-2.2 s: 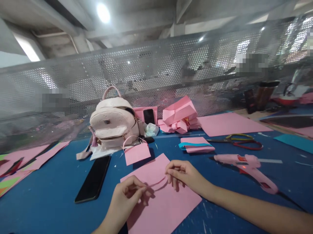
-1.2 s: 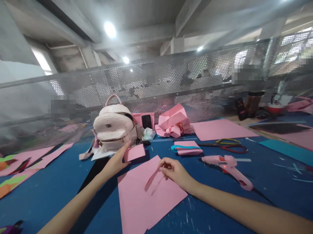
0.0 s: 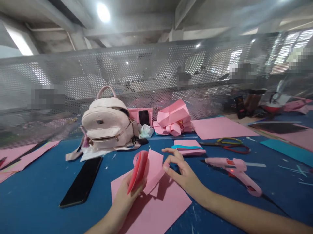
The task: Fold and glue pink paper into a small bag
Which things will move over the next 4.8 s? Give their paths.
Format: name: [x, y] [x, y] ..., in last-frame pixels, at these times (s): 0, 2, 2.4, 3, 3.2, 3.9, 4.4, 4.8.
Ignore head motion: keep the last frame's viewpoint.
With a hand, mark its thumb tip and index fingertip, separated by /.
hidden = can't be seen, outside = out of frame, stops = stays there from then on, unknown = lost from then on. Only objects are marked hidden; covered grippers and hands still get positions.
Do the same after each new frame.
narrow pink paper strip: [157, 185] [166, 160] [164, 156] [163, 158] stops
folded pink paper bag: [146, 170] [146, 185] [148, 196] [144, 196] [144, 195] [154, 203] [152, 203] [153, 207]
left hand: [149, 177]/[145, 181] [138, 166]/[137, 180] [143, 176]/[139, 178] [141, 173]/[139, 179] [140, 175]/[138, 175] [147, 185]/[149, 182] [148, 180]/[136, 189] [148, 181]/[134, 192]
right hand: [164, 165]/[167, 170] [168, 152]/[172, 159] [168, 152]/[169, 152] [151, 167]/[155, 169] [150, 169]/[152, 172] [152, 177]/[152, 178] [149, 176]/[150, 177] [147, 185]/[150, 187]

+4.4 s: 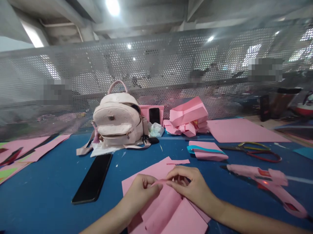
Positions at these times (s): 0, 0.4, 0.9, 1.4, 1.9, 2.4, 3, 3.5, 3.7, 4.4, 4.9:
folded pink paper bag: [170, 212] [171, 217] [170, 220] [170, 221] [169, 222] [171, 222] stops
left hand: [164, 184]/[151, 194] [165, 187]/[149, 197] [165, 189]/[148, 198] [165, 190]/[151, 201] [166, 189]/[146, 194] [161, 194]/[146, 194] [161, 192]/[147, 194] [165, 192]/[152, 200] [170, 207]/[161, 205] [167, 190]/[150, 196] [168, 196]/[160, 201]
right hand: [165, 181]/[166, 182] [164, 191]/[166, 193] [163, 194]/[162, 189] [164, 194]/[161, 193] [163, 198]/[167, 194] [164, 194]/[167, 193] [164, 192]/[172, 198] [166, 196]/[176, 198] [165, 195]/[175, 198] [165, 193]/[179, 204] [165, 195]/[174, 204]

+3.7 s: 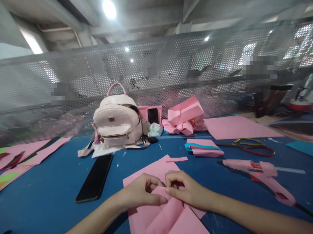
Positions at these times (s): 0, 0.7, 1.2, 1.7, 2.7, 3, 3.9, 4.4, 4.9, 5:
folded pink paper bag: [172, 214] [171, 215] [172, 214] [172, 211] [171, 200] [176, 206] [176, 211] [178, 213] [181, 215] [180, 215]
left hand: [168, 201]/[160, 200] [166, 185]/[150, 192] [166, 190]/[159, 195] [163, 181]/[156, 190] [162, 176]/[156, 172] [164, 183]/[163, 178] [163, 191]/[166, 193] [167, 190]/[161, 194] [168, 190]/[162, 202] [166, 190]/[163, 202]
right hand: [164, 190]/[174, 193] [163, 188]/[177, 198] [163, 189]/[172, 198] [164, 186]/[173, 189] [174, 162]/[173, 175] [164, 177]/[168, 183] [167, 183]/[173, 189] [166, 184]/[171, 190] [166, 191]/[171, 196] [167, 190]/[173, 195]

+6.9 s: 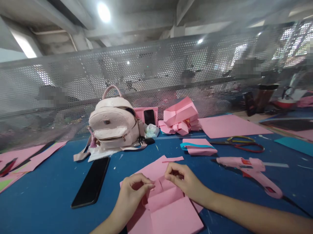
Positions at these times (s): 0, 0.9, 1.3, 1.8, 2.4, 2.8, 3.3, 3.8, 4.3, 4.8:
folded pink paper bag: [171, 205] [165, 200] [167, 204] [169, 206] [167, 204] [170, 207] [173, 215] [173, 216] [172, 216] [170, 215]
left hand: [153, 183]/[153, 189] [148, 175]/[153, 177] [150, 177]/[152, 179] [150, 177]/[150, 174] [154, 183]/[154, 172] [158, 187]/[155, 182] [164, 195]/[162, 191] [163, 195]/[163, 191] [160, 194]/[163, 190] [162, 194]/[161, 190]
right hand: [163, 174]/[170, 180] [165, 168]/[168, 174] [163, 178]/[162, 182] [159, 185]/[159, 188] [160, 183]/[153, 183] [165, 178]/[163, 182] [160, 188]/[158, 191] [161, 192]/[158, 194] [162, 192]/[159, 194] [163, 200]/[159, 193]

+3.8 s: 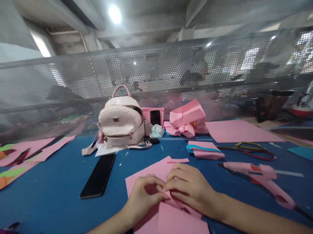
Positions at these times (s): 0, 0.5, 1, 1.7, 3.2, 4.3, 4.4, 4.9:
folded pink paper bag: [179, 215] [179, 215] [177, 214] [177, 212] [178, 211] [179, 215] [178, 213] [166, 195]
left hand: [169, 194]/[169, 190] [166, 193]/[169, 189] [168, 193]/[167, 189] [165, 187]/[165, 191] [163, 184]/[161, 192] [166, 186]/[161, 198] [164, 182]/[158, 195] [150, 167]/[148, 178]
right hand: [168, 190]/[165, 193] [168, 190]/[165, 192] [170, 198]/[166, 192] [167, 181]/[169, 183] [169, 180]/[174, 183] [167, 182]/[172, 186] [168, 178]/[173, 182] [170, 169]/[170, 168]

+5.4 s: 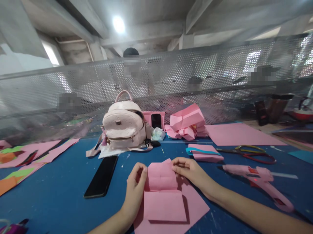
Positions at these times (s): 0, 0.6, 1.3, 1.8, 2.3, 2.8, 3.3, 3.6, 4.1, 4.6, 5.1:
folded pink paper bag: [163, 194] [159, 202] [159, 206] [159, 207] [159, 207] [159, 206] [160, 207] [160, 208] stops
left hand: [148, 166]/[147, 175] [156, 175]/[160, 173] [160, 185]/[162, 185] [163, 187]/[167, 190] [159, 183]/[160, 183] [159, 183]/[160, 182] [162, 188]/[162, 188] [164, 191]/[168, 192] [166, 192]/[170, 194] [170, 199]/[169, 200] [170, 198]/[168, 200]
right hand: [169, 166]/[171, 167] [167, 179]/[166, 174] [166, 181]/[169, 184] [169, 185]/[167, 186] [168, 187]/[169, 188] [169, 183]/[171, 186] [168, 186]/[170, 187] [168, 195]/[168, 189] [169, 188]/[173, 186] [167, 192]/[171, 191] [168, 189]/[169, 190]

